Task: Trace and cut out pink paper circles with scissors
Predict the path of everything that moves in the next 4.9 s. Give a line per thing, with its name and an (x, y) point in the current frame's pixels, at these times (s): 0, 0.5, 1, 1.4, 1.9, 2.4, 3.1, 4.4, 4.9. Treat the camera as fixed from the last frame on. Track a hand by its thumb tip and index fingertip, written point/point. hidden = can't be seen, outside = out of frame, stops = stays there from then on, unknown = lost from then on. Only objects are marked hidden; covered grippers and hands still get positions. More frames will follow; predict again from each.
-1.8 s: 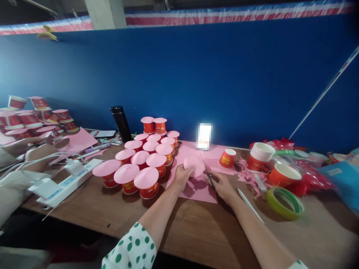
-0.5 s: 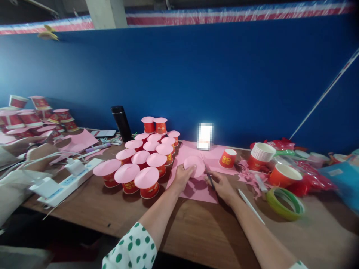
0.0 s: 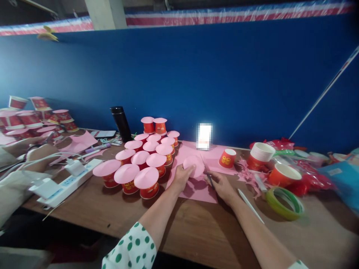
pink paper circle: (194, 165) (193, 166) (193, 166) (193, 166) (193, 166) (193, 166) (189, 162) (193, 157) (193, 158)
left hand: (195, 165)/(195, 164) (195, 164)/(194, 164) (195, 164)/(195, 164) (195, 164)/(194, 164) (194, 164)/(193, 164) (194, 164)/(193, 164) (189, 162)/(188, 162) (192, 160)/(189, 163) (194, 162)/(191, 162)

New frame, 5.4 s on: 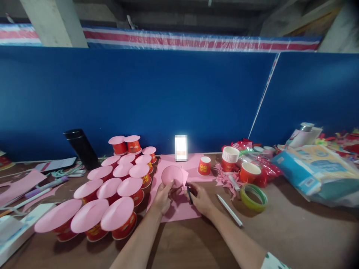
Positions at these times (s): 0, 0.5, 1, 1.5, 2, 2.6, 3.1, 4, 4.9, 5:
pink paper circle: (173, 177) (172, 177) (172, 179) (167, 177) (164, 175) (163, 176) (163, 175) (166, 176) (163, 175) (163, 175)
left hand: (175, 180)/(174, 181) (174, 181)/(174, 180) (173, 180)/(174, 179) (169, 178)/(168, 182) (167, 177)/(167, 179) (167, 177)/(166, 178) (167, 177)/(167, 179) (170, 178)/(170, 180) stops
right hand: (185, 192)/(183, 185) (185, 192)/(185, 184) (185, 192)/(185, 185) (184, 193)/(183, 184) (180, 199)/(177, 193) (180, 199)/(177, 194) (180, 199)/(178, 194) (181, 198)/(179, 191) (180, 199)/(179, 193) (180, 198)/(179, 193)

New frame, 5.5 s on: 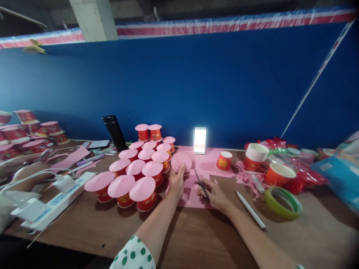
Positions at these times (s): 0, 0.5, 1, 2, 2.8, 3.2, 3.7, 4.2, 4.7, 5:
pink paper circle: (181, 163) (187, 166) (191, 166) stops
black-handled scissors: (201, 185) (203, 182) (205, 180) stops
left hand: (186, 164)/(185, 168) (191, 167)/(190, 170) (194, 169)/(194, 173) (195, 170)/(196, 175) (196, 170)/(197, 177) (195, 170)/(197, 177) (195, 170)/(196, 176) stops
right hand: (198, 187)/(196, 183) (199, 186)/(197, 180) (200, 183)/(200, 177) stops

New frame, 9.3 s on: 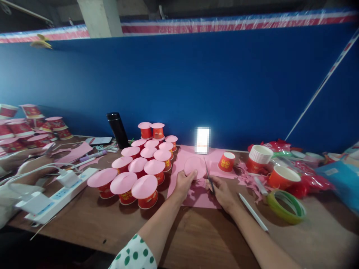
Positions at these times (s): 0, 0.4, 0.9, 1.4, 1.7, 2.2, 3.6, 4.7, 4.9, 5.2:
pink paper circle: (195, 167) (194, 167) (196, 168) (195, 167) (195, 167) (195, 167) (196, 167) (182, 162) (187, 164) (195, 170)
left hand: (197, 170)/(197, 175) (197, 170)/(196, 174) (199, 171)/(198, 177) (198, 171)/(198, 175) (198, 171)/(198, 173) (197, 171)/(197, 172) (198, 171)/(198, 173) (186, 165)/(185, 166) (189, 168)/(189, 168) (198, 173)/(200, 174)
right hand: (205, 183)/(204, 177) (205, 183)/(203, 176) (206, 181)/(205, 179) (205, 183)/(204, 178) (205, 183)/(204, 177) (205, 183)/(204, 177) (205, 182)/(204, 178) (212, 176)/(217, 175) (211, 178)/(216, 179) (206, 182)/(210, 185)

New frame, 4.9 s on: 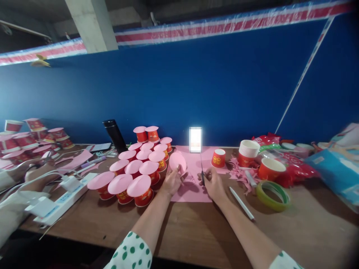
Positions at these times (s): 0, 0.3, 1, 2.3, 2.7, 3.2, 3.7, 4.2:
pink paper circle: (178, 163) (186, 167) (189, 167) (175, 160) stops
black-handled scissors: (203, 173) (197, 180) (194, 185) (183, 174) stops
bunch of pink paper scraps: (191, 183) (191, 183) (191, 183) (195, 181) (196, 184) (215, 175) (208, 184) (230, 165)
left hand: (180, 166)/(180, 166) (188, 170)/(190, 171) (189, 170)/(192, 177) (177, 162)/(179, 164) unknown
right hand: (200, 174)/(205, 175) (194, 177)/(200, 180) (190, 180)/(193, 182) (190, 186)/(194, 172) (194, 184)/(195, 185) (217, 174)/(213, 175) (210, 184)/(206, 184) (232, 164)/(231, 166)

